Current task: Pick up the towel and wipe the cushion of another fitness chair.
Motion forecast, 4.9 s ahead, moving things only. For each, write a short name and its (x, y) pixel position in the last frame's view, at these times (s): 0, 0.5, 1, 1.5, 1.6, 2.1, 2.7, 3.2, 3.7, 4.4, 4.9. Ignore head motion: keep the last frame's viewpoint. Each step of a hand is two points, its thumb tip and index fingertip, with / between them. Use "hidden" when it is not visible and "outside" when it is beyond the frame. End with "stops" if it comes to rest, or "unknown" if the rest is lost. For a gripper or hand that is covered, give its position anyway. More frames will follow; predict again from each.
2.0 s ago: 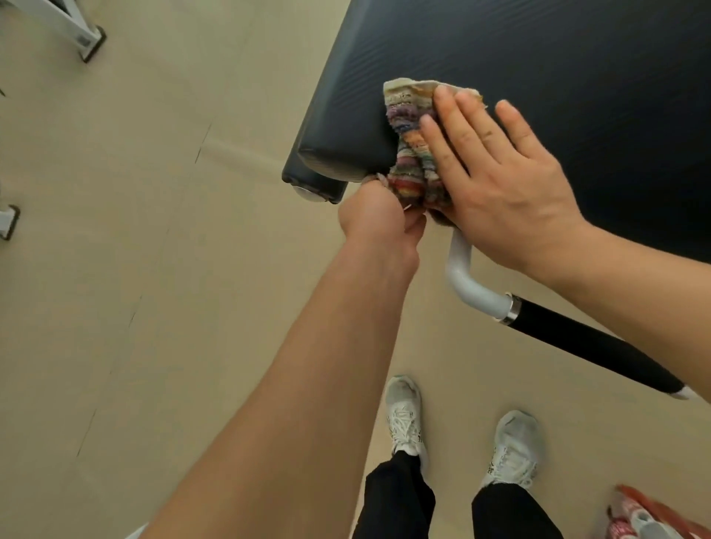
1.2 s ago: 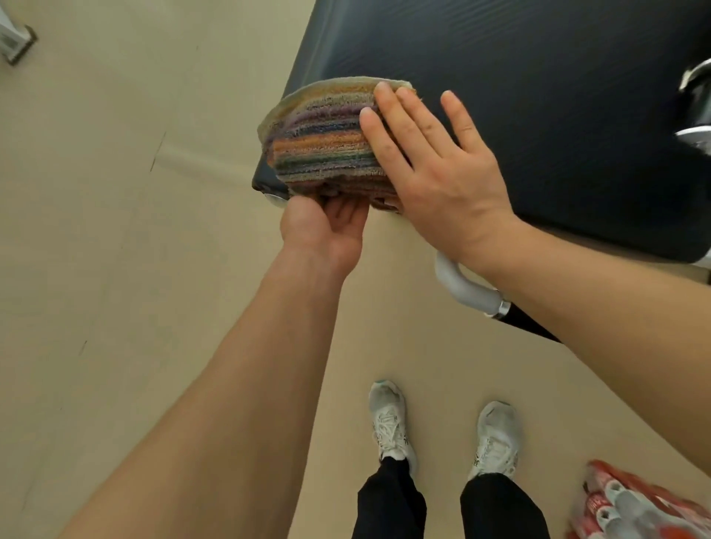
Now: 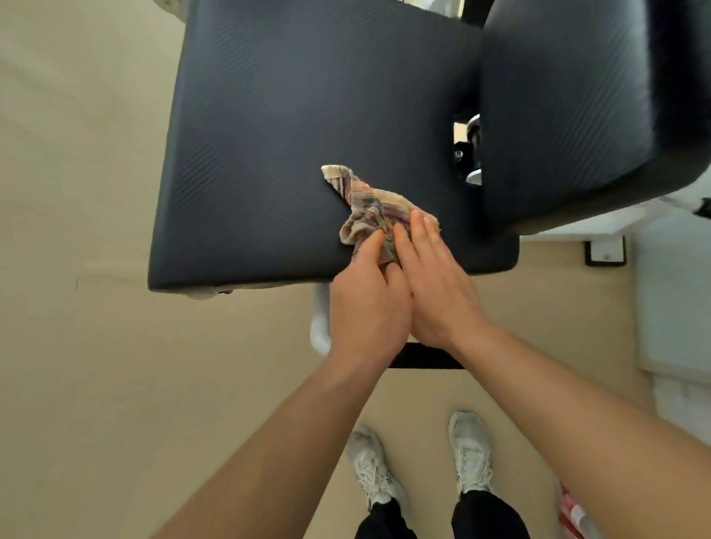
striped multicolored towel: (380, 214) (385, 123) (379, 57) (385, 43) (380, 40) outside outside outside (448, 37) (453, 60) (479, 70)
left hand: (388, 258)/(392, 221) (374, 135)/(367, 90) (378, 63)/(360, 14) outside/(374, 0) outside/(368, 7) outside outside outside (444, 11)/(433, 28) (472, 25)/(451, 50) (505, 39)/(483, 73)
right hand: (391, 271)/(403, 220) (379, 122)/(428, 92) (374, 47)/(406, 9) outside/(395, 35) outside/(386, 33) outside outside outside (465, 22)/(459, 48) (467, 17)/(483, 57) (497, 51)/(492, 75)

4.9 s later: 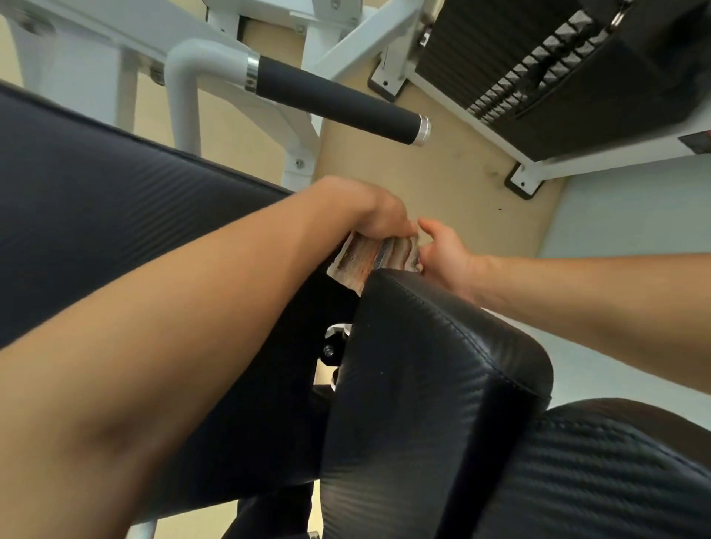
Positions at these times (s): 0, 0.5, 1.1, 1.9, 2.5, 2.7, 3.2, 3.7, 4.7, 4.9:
striped multicolored towel: (378, 253) (375, 254) (375, 256) outside (183, 143) (189, 161) (234, 360) outside outside outside
left hand: (414, 230)/(387, 243) (409, 223)/(380, 236) (400, 229)/(378, 232) outside (153, 143)/(169, 135) (172, 180)/(195, 171) (229, 413)/(222, 317) outside/(225, 537) outside outside
right hand: (405, 233)/(383, 280) (396, 230)/(384, 250) (402, 229)/(393, 238) outside (166, 192)/(179, 180) (201, 190)/(210, 188) (223, 396)/(231, 339) outside outside outside

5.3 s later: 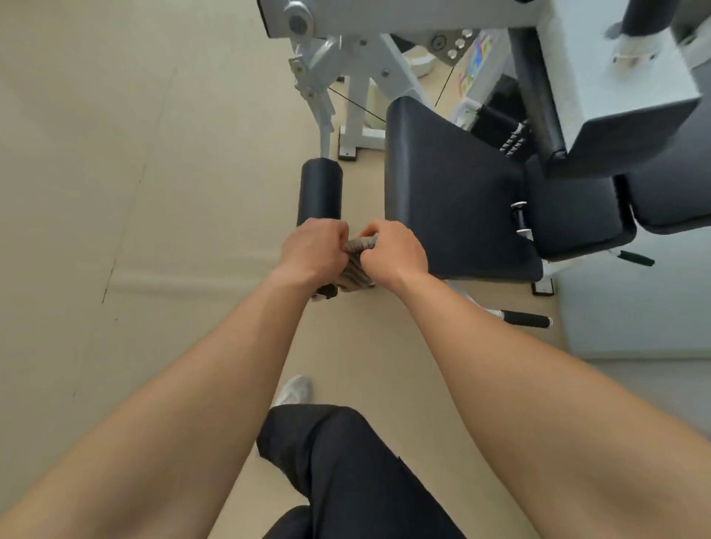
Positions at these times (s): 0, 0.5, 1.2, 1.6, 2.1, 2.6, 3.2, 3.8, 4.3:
striped multicolored towel: (353, 264) (372, 206) (403, 197) (416, 187) (408, 117) (407, 238) (407, 174) (405, 129) (395, 234)
left hand: (339, 245)/(340, 252) (365, 167)/(381, 167) (365, 220)/(386, 211) (410, 188)/(423, 187) (415, 112)/(423, 106) (408, 242)/(425, 238) (408, 167)/(422, 163) (406, 119)/(420, 116) (396, 210)/(414, 208)
right hand: (367, 251)/(358, 242) (378, 186)/(386, 190) (378, 221)/(402, 227) (399, 200)/(424, 194) (400, 119)/(418, 113) (400, 251)/(422, 251) (394, 172)/(419, 172) (396, 133)/(415, 126) (388, 250)/(414, 247)

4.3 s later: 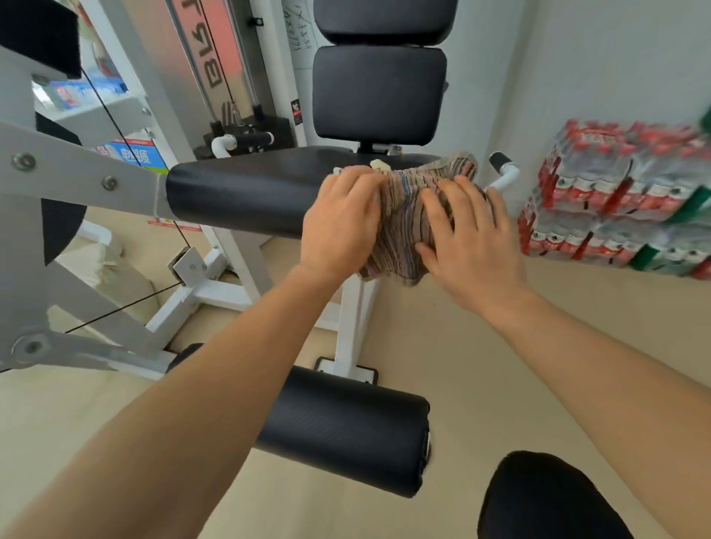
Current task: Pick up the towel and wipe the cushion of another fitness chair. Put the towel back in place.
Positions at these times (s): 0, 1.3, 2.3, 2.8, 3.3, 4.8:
striped multicolored towel: (405, 217) hidden hidden hidden hidden outside

